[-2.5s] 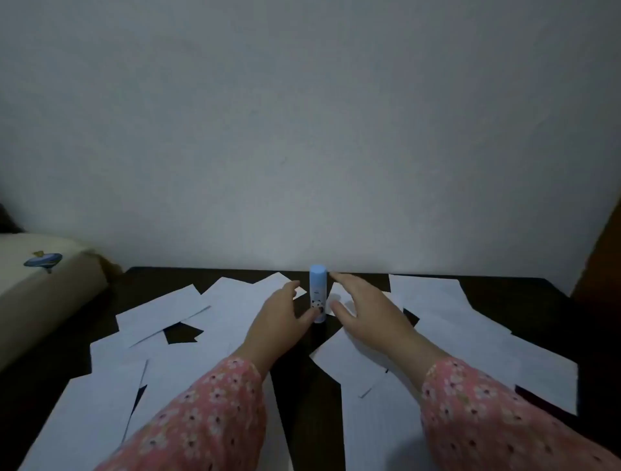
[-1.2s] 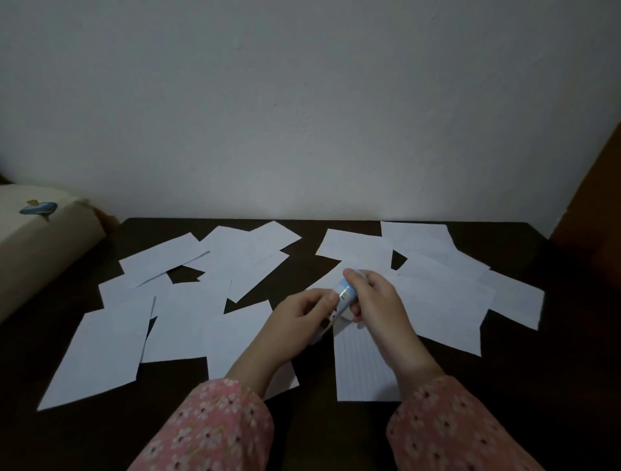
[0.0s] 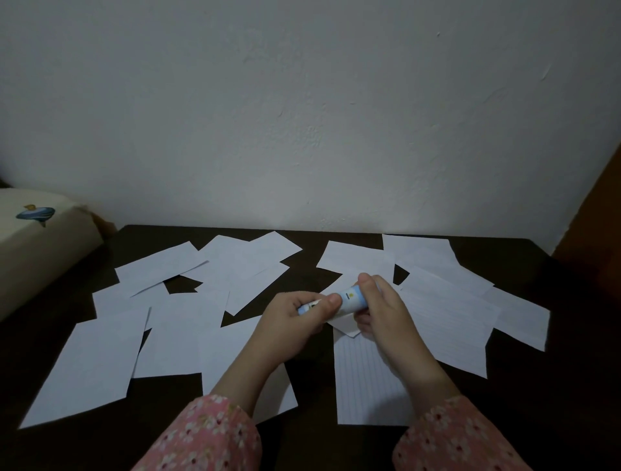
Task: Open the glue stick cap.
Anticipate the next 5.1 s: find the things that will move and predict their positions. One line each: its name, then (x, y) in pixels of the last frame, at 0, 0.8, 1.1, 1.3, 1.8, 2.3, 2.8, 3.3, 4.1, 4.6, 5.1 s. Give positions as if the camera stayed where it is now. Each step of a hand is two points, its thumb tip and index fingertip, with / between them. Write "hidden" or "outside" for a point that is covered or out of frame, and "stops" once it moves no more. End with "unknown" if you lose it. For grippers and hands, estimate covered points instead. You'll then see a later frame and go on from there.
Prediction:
glue stick with panda label: (328, 306) (331, 312) (324, 315) (321, 314) (334, 317) (326, 312) (317, 304) (318, 307) (321, 308) (322, 312) (315, 302)
light blue glue cap: (365, 294) (372, 299) (365, 301) (360, 309) (376, 308) (361, 307) (360, 289) (359, 290) (360, 297) (361, 296) (356, 289)
left hand: (333, 291)/(338, 302) (335, 297)/(342, 313) (323, 296)/(317, 329) (329, 304)/(329, 314) (343, 306)/(347, 314) (333, 301)/(334, 306) (327, 294)/(330, 297) (320, 286)/(325, 312) (329, 300)/(329, 302) (319, 290)/(323, 322) (318, 294)/(324, 303)
right hand: (361, 273)/(352, 288) (353, 284)/(354, 303) (345, 284)/(344, 302) (343, 288)/(341, 304) (356, 298)/(356, 312) (355, 282)/(348, 301) (344, 279)/(336, 298) (348, 283)/(337, 288) (344, 280)/(339, 294) (344, 282)/(337, 289) (343, 276)/(333, 290)

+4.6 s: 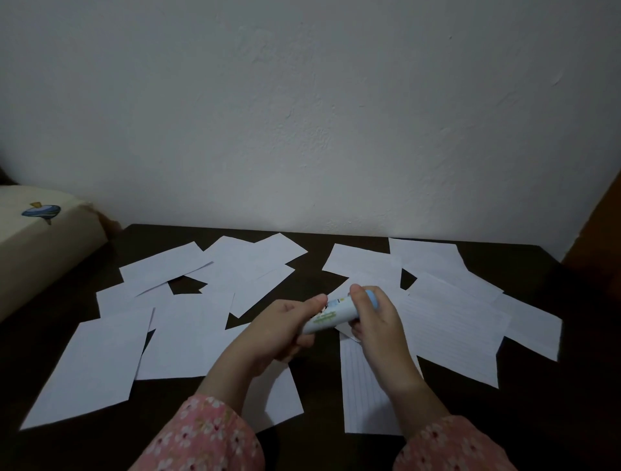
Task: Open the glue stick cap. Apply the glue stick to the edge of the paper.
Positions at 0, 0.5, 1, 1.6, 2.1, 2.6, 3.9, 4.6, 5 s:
glue stick with panda label: (329, 316) (322, 306) (300, 296) (273, 272) (279, 273) (354, 295) (350, 288) stops
light blue glue cap: (370, 300) (364, 293) (373, 292) (307, 278) stops
left hand: (327, 293)/(330, 326) (325, 298)/(331, 307) (294, 285)/(293, 314) (266, 266)/(271, 282) (274, 267)/(283, 276) (330, 299)/(347, 316) (322, 303)/(324, 296) (323, 293)/(325, 289) (327, 304)/(325, 302)
right hand: (352, 286)/(345, 293) (352, 280)/(340, 294) (354, 281)/(352, 296) (296, 285)/(307, 268) (305, 277)/(322, 259) (369, 283)/(353, 283) (363, 279)/(357, 271) (367, 273)/(358, 270) (369, 276)/(358, 266)

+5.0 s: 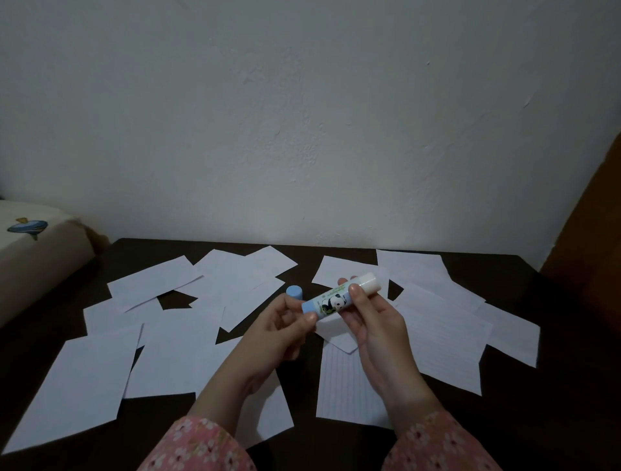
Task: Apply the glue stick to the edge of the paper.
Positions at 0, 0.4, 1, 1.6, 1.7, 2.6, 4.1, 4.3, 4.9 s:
glue stick with panda label: (341, 297) (339, 301) (346, 299) (345, 299) (345, 297) (342, 300) (280, 318) (258, 308) (212, 304)
left hand: (316, 317)/(314, 315) (311, 303)/(319, 317) (309, 303)/(321, 322) (314, 312)/(320, 314) (318, 318)/(315, 307) (310, 303)/(321, 316) (298, 347)/(263, 332) (271, 328)/(240, 318) (220, 312)/(206, 323)
right hand: (355, 289)/(345, 279) (353, 292)/(344, 281) (359, 291)/(349, 281) (354, 289)/(349, 281) (354, 288)/(348, 281) (351, 291)/(343, 285) (352, 345)/(342, 324) (307, 360)/(310, 334) (297, 353)/(289, 328)

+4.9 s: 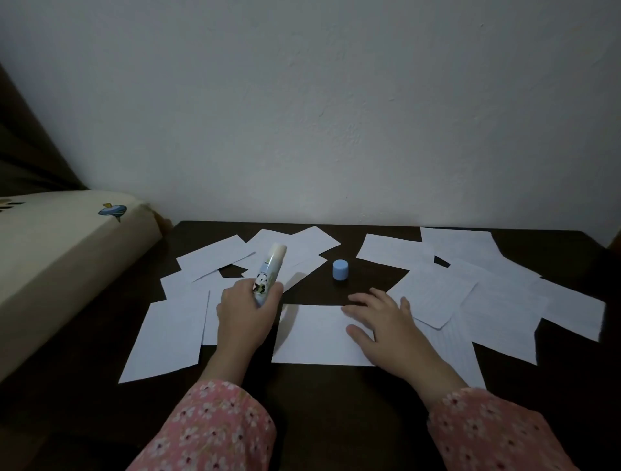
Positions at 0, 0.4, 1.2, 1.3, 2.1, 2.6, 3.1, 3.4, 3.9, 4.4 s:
glue stick with panda label: (269, 274) (302, 276) (343, 307) (346, 310) (344, 313) (325, 303) (285, 293) (259, 288) (340, 277) (360, 283)
white paper sheet: (327, 334) (325, 333) (324, 320) (323, 320) (323, 318) (322, 317) (319, 315) (323, 314) (321, 327) (322, 326)
left hand: (277, 280)/(264, 290) (303, 281)/(294, 272) (356, 310)/(347, 283) (358, 314)/(352, 289) (355, 316)/(349, 285) (334, 311)/(332, 283) (299, 296)/(292, 271) (263, 275)/(254, 265) (350, 289)/(337, 261) (364, 296)/(357, 263)
right hand: (347, 318)/(338, 296) (366, 342)/(361, 313) (359, 345)/(359, 310) (359, 345)/(360, 309) (354, 344)/(359, 310) (352, 345)/(358, 308) (352, 345)/(358, 305) (352, 345)/(359, 306) (356, 335)/(356, 315) (355, 338)/(361, 321)

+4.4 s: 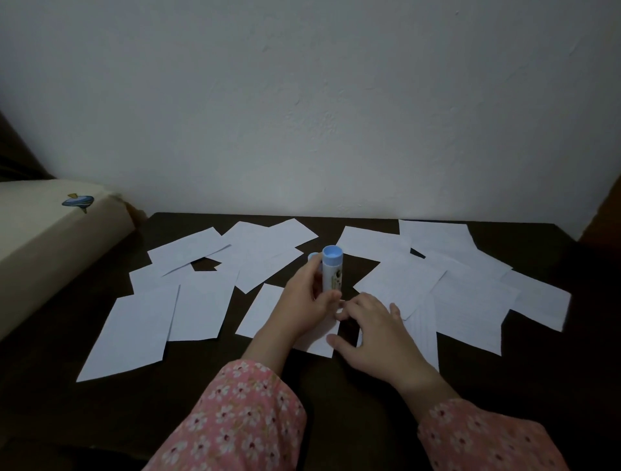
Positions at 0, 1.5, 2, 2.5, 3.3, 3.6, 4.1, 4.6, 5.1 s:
glue stick with panda label: (332, 276) (244, 257) (272, 267) (309, 296) (285, 299) (265, 290) (296, 262) (331, 260) (337, 261)
white paper sheet: (293, 320) (296, 319) (295, 315) (309, 306) (306, 305) (308, 306) (296, 314) (301, 316) (301, 314)
left hand: (336, 289)/(330, 255) (259, 260)/(229, 241) (287, 272)/(262, 243) (318, 310)/(309, 275) (288, 318)/(290, 277) (278, 305)/(269, 269) (305, 272)/(289, 247) (339, 267)/(326, 236) (340, 272)/(332, 235)
right hand: (325, 331)/(332, 314) (331, 308)/(322, 290) (338, 315)/(318, 297) (330, 321)/(324, 301) (329, 327)/(325, 302) (328, 327)/(325, 299) (325, 303)/(328, 278) (330, 304)/(333, 281) (331, 306)/(335, 288)

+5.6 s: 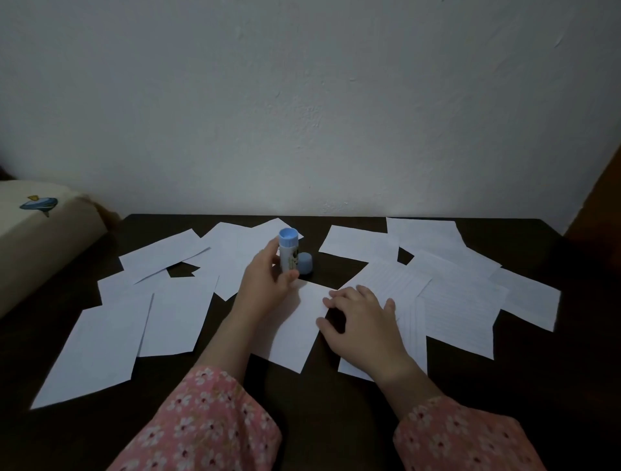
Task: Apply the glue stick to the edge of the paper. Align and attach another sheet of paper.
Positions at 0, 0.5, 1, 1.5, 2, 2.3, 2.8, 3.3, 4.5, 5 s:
glue stick with panda label: (289, 255) (239, 241) (230, 261) (231, 270) stops
white paper sheet: (288, 322) (287, 320) (284, 321) (297, 333) (294, 334) (298, 337) (286, 334) (280, 344) (280, 344) hidden
white lined paper sheet: (384, 286) (384, 286) (384, 286) (384, 286) (384, 291) (394, 291) (389, 291) (349, 280) (283, 329) (283, 335)
left hand: (297, 267)/(285, 234) (249, 239)/(242, 220) (245, 258)/(227, 248) (243, 270)/(224, 258) (298, 329)/(311, 297) (309, 333)/(307, 305) (302, 331)/(269, 303) (339, 299)/(330, 290) (262, 304)/(255, 299) (267, 307)/(256, 299)
right hand: (317, 312)/(322, 290) (317, 313)/(322, 290) (316, 312)/(322, 291) (329, 318)/(322, 294) (366, 305)/(379, 278) (381, 308)/(390, 278) (391, 297)/(389, 275) (347, 281)/(346, 257) (315, 331)/(319, 303) (310, 327)/(316, 311)

